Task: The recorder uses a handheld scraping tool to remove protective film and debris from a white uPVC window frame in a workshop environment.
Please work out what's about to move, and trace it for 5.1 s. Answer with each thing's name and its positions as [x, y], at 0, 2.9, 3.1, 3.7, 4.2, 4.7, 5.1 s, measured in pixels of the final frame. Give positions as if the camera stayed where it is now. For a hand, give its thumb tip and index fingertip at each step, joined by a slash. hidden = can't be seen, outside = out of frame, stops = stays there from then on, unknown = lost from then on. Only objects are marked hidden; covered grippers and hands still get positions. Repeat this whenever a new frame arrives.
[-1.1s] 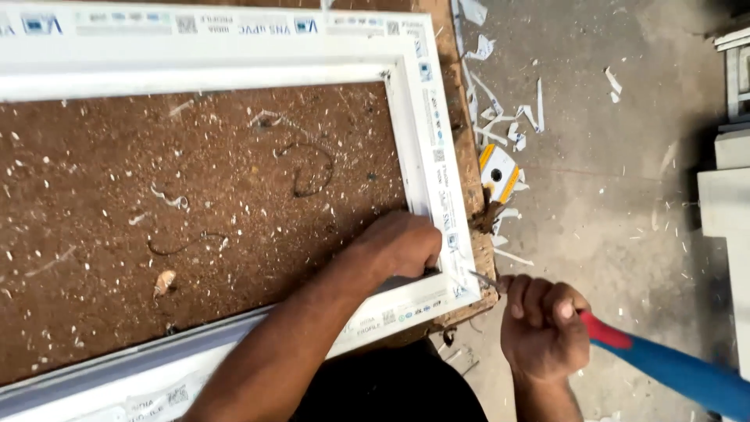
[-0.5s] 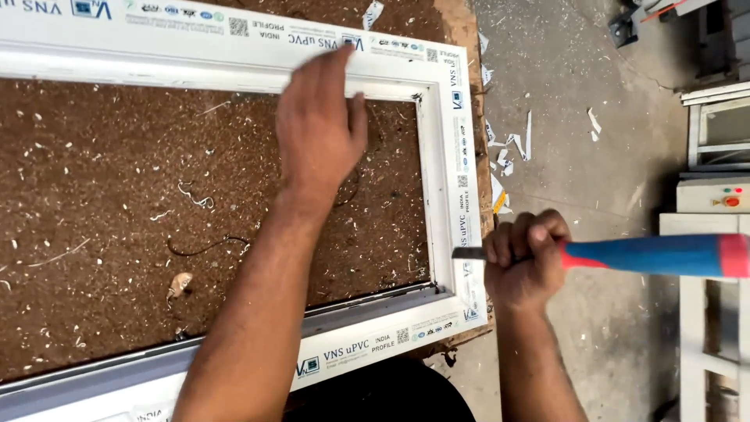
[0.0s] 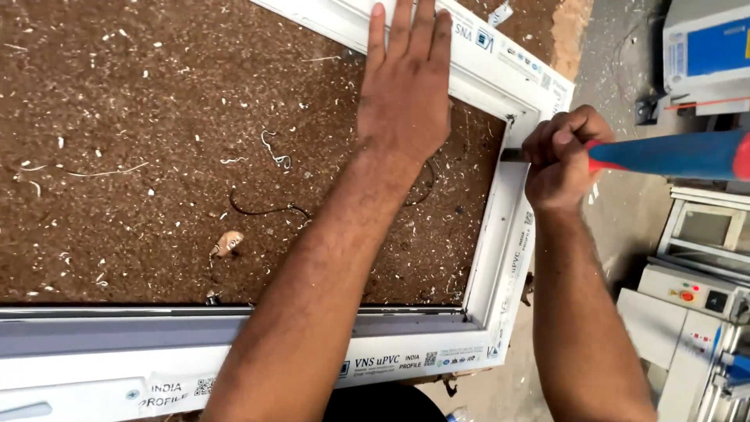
chisel with blue and red handle: [621, 156] [562, 313] [562, 278] [568, 310] [585, 264] [550, 368] [591, 215]
right hand: [567, 135]/[565, 141] [504, 290]/[508, 293] [510, 266]/[513, 273] [509, 273]/[512, 279] [533, 236]/[534, 245] [506, 331]/[510, 335] [542, 199]/[542, 210]

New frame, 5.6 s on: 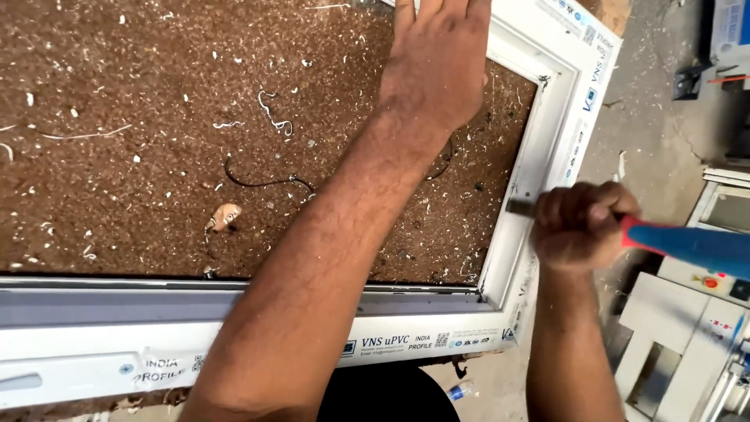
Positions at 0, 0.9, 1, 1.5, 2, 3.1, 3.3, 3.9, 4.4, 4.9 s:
chisel with blue and red handle: [647, 236] [641, 263] [623, 296] [596, 343] [616, 290] outside outside outside outside [573, 373]
left hand: [464, 56]/outside [484, 74]/outside [487, 76]/outside [492, 80]/outside unknown
right hand: [593, 214]/[590, 227] [596, 232]/[590, 239] [571, 261]/[571, 266] [538, 313]/[540, 319] [559, 261]/[557, 267] [640, 397]/[620, 403] [625, 402]/[605, 408] [608, 387]/[595, 394] [607, 387]/[598, 394] [545, 364]/[551, 368]

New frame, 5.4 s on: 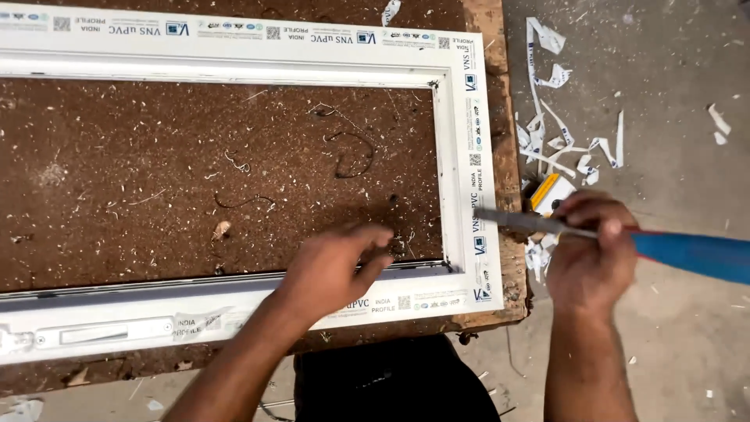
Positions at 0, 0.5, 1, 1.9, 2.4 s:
chisel with blue and red handle: [639, 243] [527, 161] [496, 145] [499, 202] [502, 204]
left hand: [386, 265]/[388, 238] [450, 177]/[440, 131] [445, 177]/[435, 128] [436, 177]/[441, 143] [438, 185]/[442, 154]
right hand: [604, 228]/[574, 233] [496, 139]/[496, 147] [464, 130]/[465, 132] [463, 188]/[474, 200] [469, 197]/[481, 212]

